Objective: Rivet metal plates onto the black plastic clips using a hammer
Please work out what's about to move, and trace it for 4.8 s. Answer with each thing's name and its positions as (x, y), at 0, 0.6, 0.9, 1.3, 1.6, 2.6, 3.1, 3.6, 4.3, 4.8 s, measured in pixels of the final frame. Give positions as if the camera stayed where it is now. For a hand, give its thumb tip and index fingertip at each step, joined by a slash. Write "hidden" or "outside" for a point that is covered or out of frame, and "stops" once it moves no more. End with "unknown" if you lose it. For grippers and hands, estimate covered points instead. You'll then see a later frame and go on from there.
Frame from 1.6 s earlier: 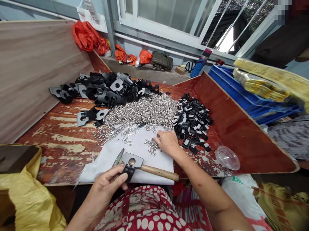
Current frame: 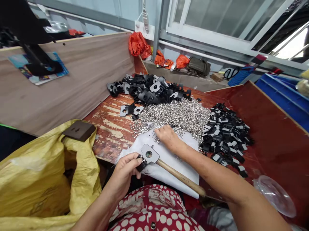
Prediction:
wooden-handled hammer with green head: (169, 169) (169, 169) (169, 169) (169, 169) (164, 166) (168, 169) (164, 164) (171, 171) stops
grey holed plate with black clip: (147, 157) (151, 159) (150, 161) (140, 179) (129, 192) hidden hidden hidden hidden hidden
grey-black holed plate: (126, 110) (126, 110) (126, 110) (126, 110) (126, 110) (126, 110) (126, 110) (124, 108) (119, 156) (122, 158)
small black plastic clip: hidden hidden hidden hidden hidden hidden hidden hidden (171, 127) (164, 131)
left hand: (145, 159)/(141, 167) (148, 155)/(149, 160) (146, 159)/(146, 163) (140, 182)/(136, 174) (125, 179)/(129, 181) unknown
right hand: (161, 134)/(158, 136) (153, 162)/(151, 165) (151, 168)/(143, 171) (147, 175)/(144, 179) (173, 174)/(175, 175) (178, 180)/(171, 166) (170, 171)/(163, 160) (176, 153)/(173, 155) (169, 132)/(169, 123) (175, 130)/(171, 129)

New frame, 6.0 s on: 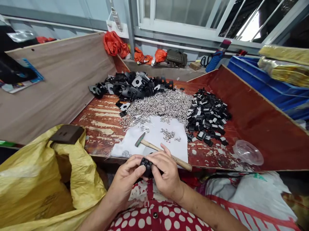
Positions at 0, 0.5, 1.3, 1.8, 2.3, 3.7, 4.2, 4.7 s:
wooden-handled hammer with green head: (159, 150) (159, 150) (157, 149) (147, 144) hidden (167, 155) (158, 151) (165, 153)
grey-black holed plate: (147, 164) (126, 160) (139, 144) (130, 148) (109, 151) (138, 145) (127, 175) (138, 167)
small black plastic clip: (146, 169) (123, 169) (141, 156) (125, 160) (99, 161) (132, 155) (123, 168) (135, 159)
left hand: (147, 166)/(148, 169) (124, 170)/(124, 167) (146, 162)/(141, 163) (131, 158)/(124, 167) (101, 156)/(102, 163) (129, 149)/(132, 153) (120, 160)/(124, 163) (132, 155)/(138, 156)
right hand: (153, 164)/(143, 159) (157, 175)/(151, 171) (157, 154)/(157, 157) (141, 146)/(141, 150) unknown

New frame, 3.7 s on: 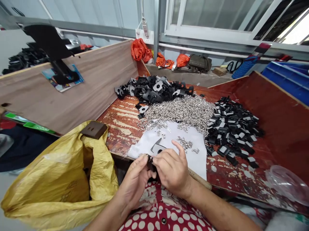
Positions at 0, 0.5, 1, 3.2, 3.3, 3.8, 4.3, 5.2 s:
wooden-handled hammer with green head: (188, 171) (173, 160) (183, 166) (179, 167) stops
grey-black holed plate: (156, 153) (142, 181) (153, 174) hidden hidden hidden hidden hidden
grey-black holed plate: hidden hidden hidden (167, 152) (169, 152) (177, 145) (173, 146) (171, 149)
small black plastic clip: (151, 163) (139, 173) (150, 165) hidden hidden hidden hidden hidden
small black plastic clip: hidden hidden hidden hidden (226, 128) (175, 153) (171, 155) (169, 159)
left hand: (149, 157)/(150, 160) (138, 165)/(140, 167) (148, 160)/(153, 162) (160, 147)/(159, 148) (161, 149)/(160, 149) (179, 153)/(177, 154) (174, 152)/(175, 153) (171, 156)/(173, 159)
right hand: (157, 162)/(152, 164) (180, 165)/(183, 164) (194, 178)/(186, 163) (230, 132)/(219, 128) (232, 129)/(223, 126) (180, 148)/(172, 145) (176, 151)/(169, 147) (176, 154)/(168, 148)

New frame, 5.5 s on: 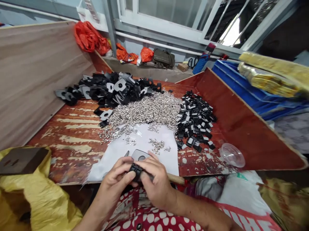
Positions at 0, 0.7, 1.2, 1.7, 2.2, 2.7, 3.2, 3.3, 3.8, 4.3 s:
grey-black holed plate: (140, 159) (130, 161) (132, 160) (138, 160) (123, 157) (119, 155) (119, 161) (119, 160) (118, 159) (118, 188)
small black plastic clip: (136, 172) (126, 172) (128, 171) (140, 174) (116, 167) (108, 167) (117, 170) (117, 170) (111, 169) (115, 184)
left hand: (137, 171)/(139, 170) (127, 170)/(126, 171) (129, 170)/(126, 170) (141, 178)/(139, 188) (120, 163)/(115, 174) (105, 158)/(110, 161) (114, 158)/(118, 161) (115, 159)/(116, 164) (112, 173)/(109, 165) (111, 184)/(118, 179)
right hand: (142, 171)/(130, 164) (164, 125)/(159, 126) (164, 146)/(164, 147) (138, 190)/(141, 176) (141, 131)/(137, 133) (138, 141)/(129, 144) (123, 161)/(120, 165) (118, 167)/(118, 172) (114, 171)/(118, 176) (156, 170)/(155, 165)

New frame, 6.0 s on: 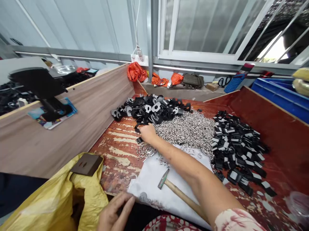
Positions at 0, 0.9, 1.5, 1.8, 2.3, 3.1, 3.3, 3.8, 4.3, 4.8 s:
grey-black holed plate: (141, 128) (130, 180) (165, 178) (170, 179) (171, 180) (174, 187) (169, 184) (161, 180) (164, 180) (165, 179)
small black plastic clip: (139, 140) (138, 137) (165, 186) (170, 193) (169, 193) (172, 200) (165, 196) (153, 191) (160, 195) (160, 194)
left hand: (136, 201)/(136, 203) (123, 189)/(124, 182) (168, 184)/(169, 180) (174, 192)/(173, 188) (173, 198)/(170, 191) (176, 193)/(168, 207) (171, 192)/(164, 203) (152, 182)/(153, 186) (160, 181)/(160, 187) (153, 188)/(156, 187)
right hand: (137, 134)/(138, 131) (141, 137)/(139, 138) (169, 175)/(162, 175) (174, 186)/(164, 183) (198, 167)/(192, 164) (176, 179)/(172, 178) (175, 159)/(172, 159) (175, 162)/(171, 164) (168, 191)/(161, 195) (162, 199)/(162, 203)

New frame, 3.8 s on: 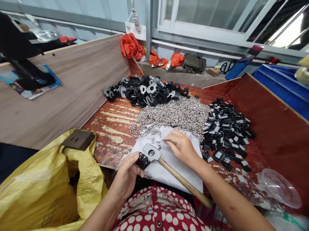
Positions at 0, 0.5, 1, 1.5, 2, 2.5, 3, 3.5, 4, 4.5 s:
wooden-handled hammer with green head: (177, 175) (175, 174) (174, 173) (173, 172) (192, 181) (176, 175) (169, 166) (173, 166) (187, 173) (187, 173)
grey-black holed plate: (151, 153) (154, 153) (154, 152) (145, 191) (152, 188) (145, 187) hidden hidden hidden hidden
small black plastic clip: (142, 162) (149, 165) (148, 164) (143, 185) (148, 179) (140, 180) hidden hidden hidden hidden
left hand: (142, 154)/(143, 158) (149, 154)/(149, 160) (141, 159)/(145, 158) (140, 181)/(143, 178) (145, 176)/(152, 178) (134, 177)/(139, 172) (111, 159)/(112, 160) (161, 102)/(155, 105) unknown
right hand: (167, 140)/(162, 142) (156, 162)/(150, 165) (149, 167)/(150, 171) (179, 178)/(182, 174) (198, 192)/(190, 178) (185, 182)/(177, 170) (174, 172)/(163, 165) (171, 175)/(165, 164) (227, 145)/(218, 139) (230, 145)/(223, 141)

